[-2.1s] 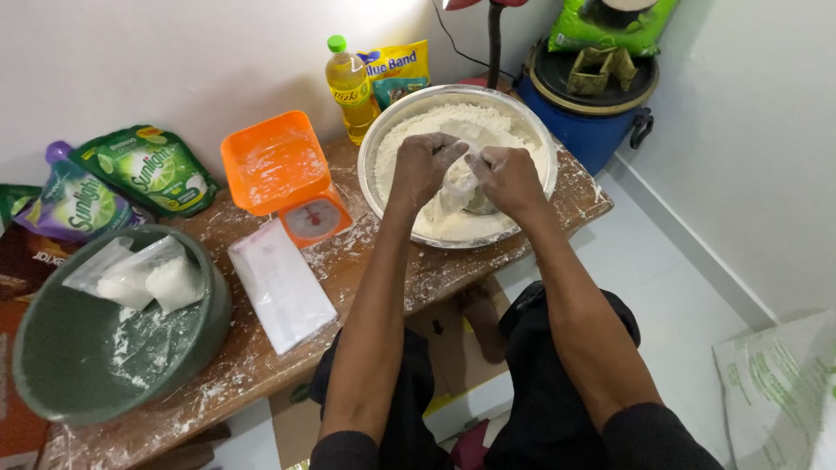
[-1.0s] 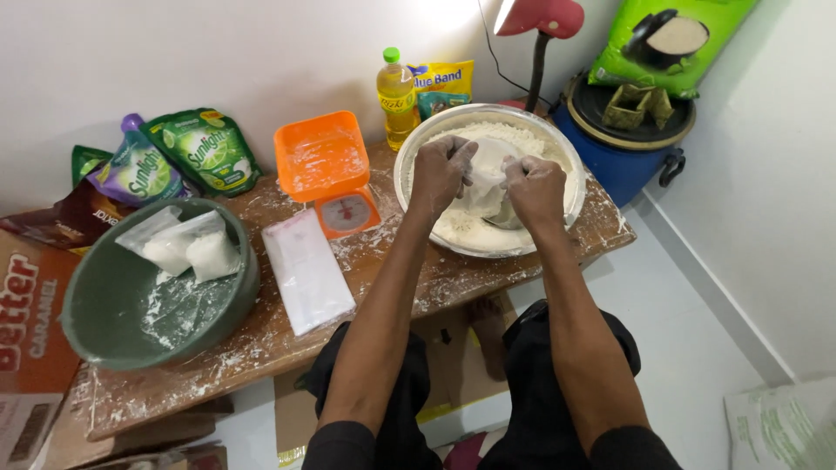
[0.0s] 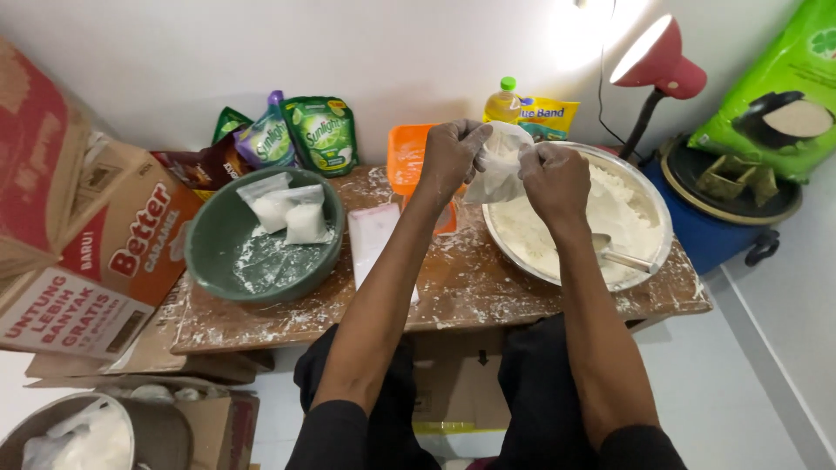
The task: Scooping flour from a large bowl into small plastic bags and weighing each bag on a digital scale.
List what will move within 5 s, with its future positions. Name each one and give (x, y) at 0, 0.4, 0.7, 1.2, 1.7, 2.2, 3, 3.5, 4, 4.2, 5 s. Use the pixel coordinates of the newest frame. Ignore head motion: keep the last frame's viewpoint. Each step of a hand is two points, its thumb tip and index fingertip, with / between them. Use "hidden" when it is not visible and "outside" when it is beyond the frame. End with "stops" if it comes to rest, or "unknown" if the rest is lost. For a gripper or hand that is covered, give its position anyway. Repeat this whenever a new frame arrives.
clear plastic bag of flour: (499, 164) (453, 146) (429, 137) (422, 138) (422, 142) (426, 145) (426, 145) (426, 145) (426, 145) (426, 145) (431, 140)
left hand: (489, 126)/(489, 137) (440, 102)/(443, 112) (416, 94)/(420, 104) (410, 108)/(413, 117) (412, 113)/(412, 130) (374, 116)/(389, 135) (336, 176)/(357, 188) (341, 181)/(359, 192) (360, 169)/(370, 182) (371, 158)/(380, 168) (413, 116)/(407, 128)
right hand: (527, 148)/(531, 175) (480, 126)/(487, 151) (450, 114)/(461, 135) (442, 125)/(453, 144) (439, 127)/(453, 146) (449, 130)/(459, 136) (490, 176)/(488, 188) (488, 172)/(483, 184) (478, 168)/(473, 176) (475, 164)/(470, 171) (463, 124)/(466, 139)

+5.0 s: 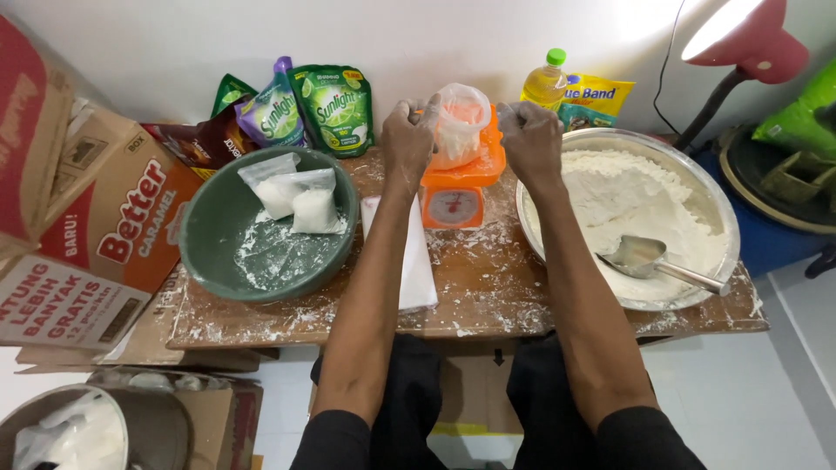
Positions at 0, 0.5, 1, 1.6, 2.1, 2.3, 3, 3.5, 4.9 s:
clear plastic bag of flour: (458, 125) (458, 130) (459, 126) (509, 118) (571, 154) (582, 184) (609, 217) (626, 224) (602, 219)
metal flour scoop: (637, 256) (637, 256) (637, 256) (637, 256) (637, 256) (637, 256) (637, 256) (637, 256) (654, 239)
left hand: (441, 96)/(432, 111) (444, 107)/(449, 118) (440, 101)/(445, 107) (501, 85)/(505, 93) (569, 120)/(567, 132) (589, 142)/(576, 156) (627, 178)/(618, 185) (648, 185)/(641, 191) (618, 178)/(611, 182)
right hand: (499, 108)/(500, 125) (476, 118)/(476, 133) (485, 120)/(474, 136) (529, 109)/(533, 135) (602, 140)/(601, 163) (626, 163)/(617, 181) (653, 205)/(641, 202) (672, 205)/(664, 213) (685, 261)/(676, 270)

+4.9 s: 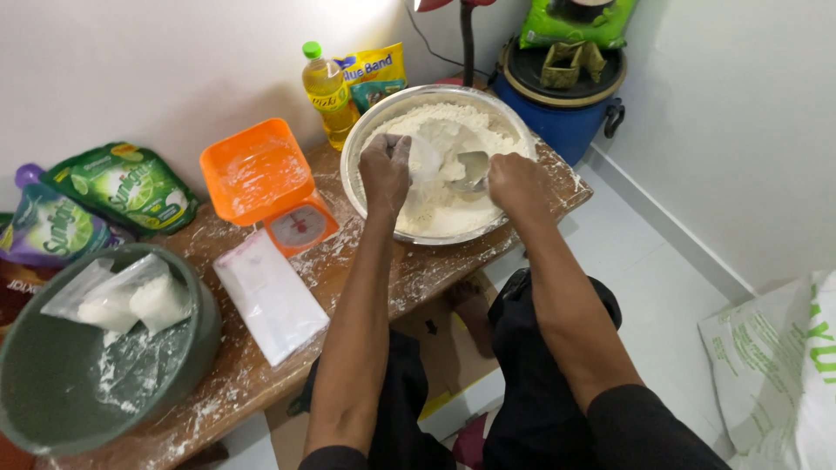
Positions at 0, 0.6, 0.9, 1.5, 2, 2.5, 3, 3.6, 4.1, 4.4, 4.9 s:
clear plastic bag of flour: (421, 176) (425, 173) (430, 167) (442, 179) (451, 182) (453, 182) (451, 179) (449, 168) (438, 177) stops
metal flour scoop: (472, 171) (480, 166) (499, 149) (478, 166) (465, 158) (460, 158) (460, 152) (496, 162) (467, 189) (458, 197) (458, 197)
left hand: (404, 139)/(403, 144) (410, 136)/(411, 141) (414, 135)/(414, 139) (436, 138)/(436, 140) (446, 141)/(446, 145) (446, 139)/(447, 142) (443, 139)/(445, 142) (432, 133)/(433, 136) (433, 132)/(434, 135) (437, 135)/(437, 137) (443, 157)/(424, 145)
right hand: (499, 178)/(499, 188) (508, 176)/(510, 182) (530, 169)/(534, 167) (513, 177)/(513, 173) (492, 151)/(496, 148) (484, 121)/(477, 136) (495, 129)/(501, 151) (531, 159)/(537, 168) (496, 192)/(499, 198) (497, 169)/(505, 171) (456, 157)/(457, 176)

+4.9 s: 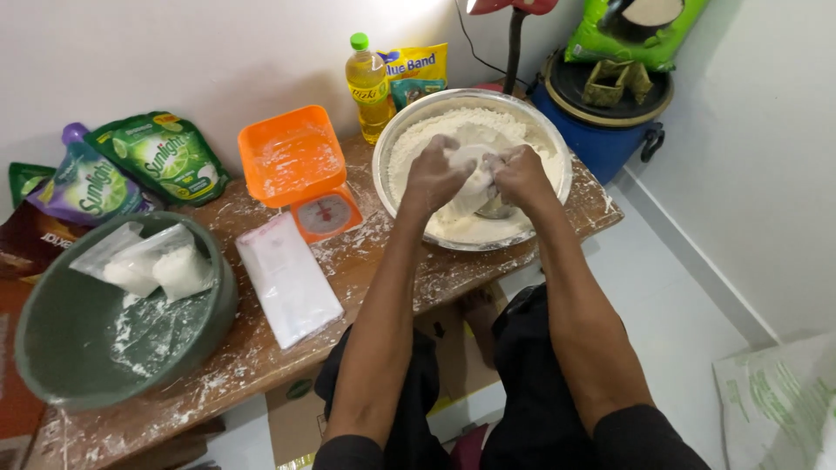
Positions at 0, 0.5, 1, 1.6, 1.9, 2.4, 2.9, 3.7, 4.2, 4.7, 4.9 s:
clear plastic bag of flour: (469, 180) (476, 174) (455, 166) (385, 150) (343, 141) (270, 137) (273, 144) (283, 145) stops
left hand: (478, 162)/(460, 148) (468, 138)/(465, 148) (438, 128)/(442, 137) (354, 106)/(362, 114) (300, 100)/(312, 111) (211, 93)/(229, 101) (229, 111)/(243, 118) (207, 114)/(228, 138) (203, 192)/(222, 194) (213, 207)/(233, 209) (213, 212)/(232, 212)
right hand: (492, 164)/(489, 183) (501, 157)/(498, 169) (473, 144)/(480, 168) (400, 122)/(418, 151) (356, 106)/(375, 139) (279, 102)/(296, 120) (290, 118)/(304, 137) (287, 116)/(316, 137) (336, 157)/(348, 172) (356, 168)/(366, 181) (349, 172)/(355, 178)

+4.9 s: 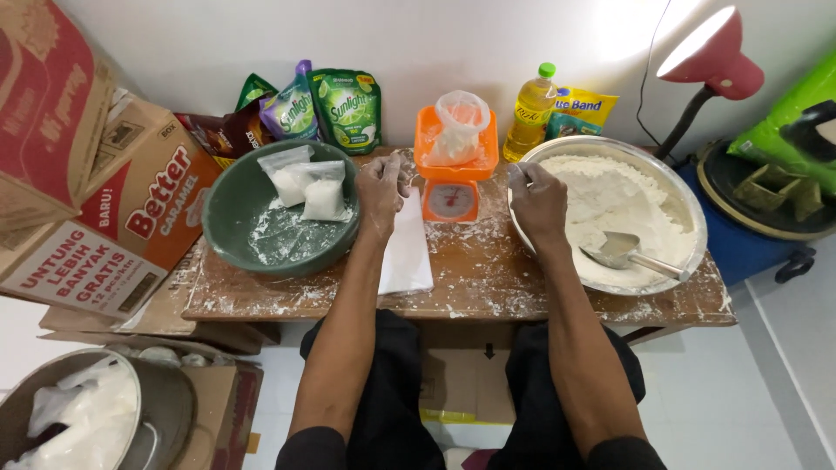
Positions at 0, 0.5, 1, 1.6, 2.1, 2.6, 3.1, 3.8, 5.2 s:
clear plastic bag of flour: (458, 128) (458, 128) (458, 128) (458, 128) (461, 124) (460, 120) (468, 111) (535, 144) (598, 217)
left hand: (393, 156)/(403, 163) (401, 146)/(410, 154) (410, 119)/(415, 129) (426, 91)/(427, 116) (455, 95)/(444, 98) (446, 96)/(452, 101) (454, 85)/(462, 90) (528, 106)/(528, 118) (609, 185)/(596, 195)
right hand: (513, 166)/(512, 174) (504, 164)/(504, 165) (504, 162)/(504, 163) (507, 153)/(507, 156) (473, 113)/(482, 132) (473, 115)/(470, 132) (488, 111)/(480, 125) (567, 133)/(556, 148) (636, 208)/(629, 198)

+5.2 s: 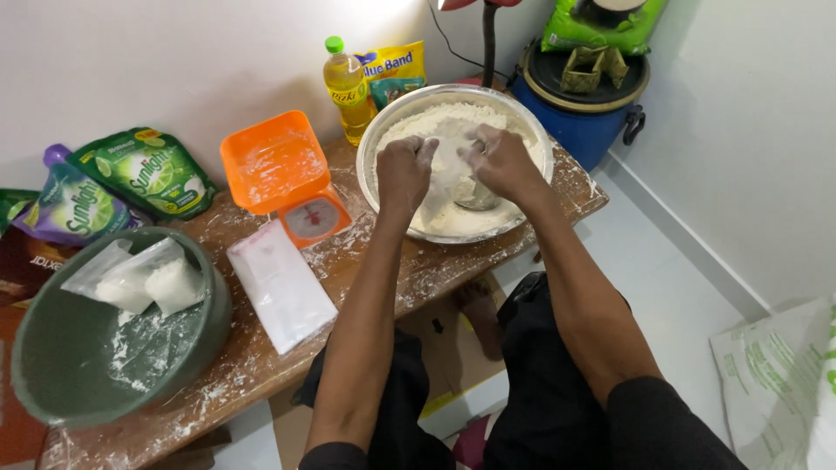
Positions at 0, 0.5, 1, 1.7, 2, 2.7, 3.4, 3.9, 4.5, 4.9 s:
clear plastic bag of flour: (445, 174) (428, 174) (428, 173) (433, 178) (441, 171) (450, 177) (464, 181) (464, 179) (459, 166) (452, 161)
metal flour scoop: (479, 197) (474, 191) (480, 181) (487, 169) (501, 159) (496, 163) (483, 159) (464, 158) (497, 149) (500, 174)
left hand: (435, 142)/(431, 155) (419, 139)/(417, 151) (418, 137)/(417, 149) (426, 139)/(424, 150) (432, 139)/(432, 149) (450, 140)/(447, 145) (464, 143)/(461, 145) (459, 144)/(460, 147) (448, 135)/(450, 137) (443, 132)/(444, 134)
right hand: (465, 155)/(458, 146) (497, 186)/(495, 196) (512, 181)/(512, 194) (523, 174)/(522, 185) (536, 176)/(537, 179) (534, 179)/(538, 175) (520, 151)/(523, 158) (482, 131)/(493, 148) (554, 154)/(559, 172) (535, 173)/(538, 179)

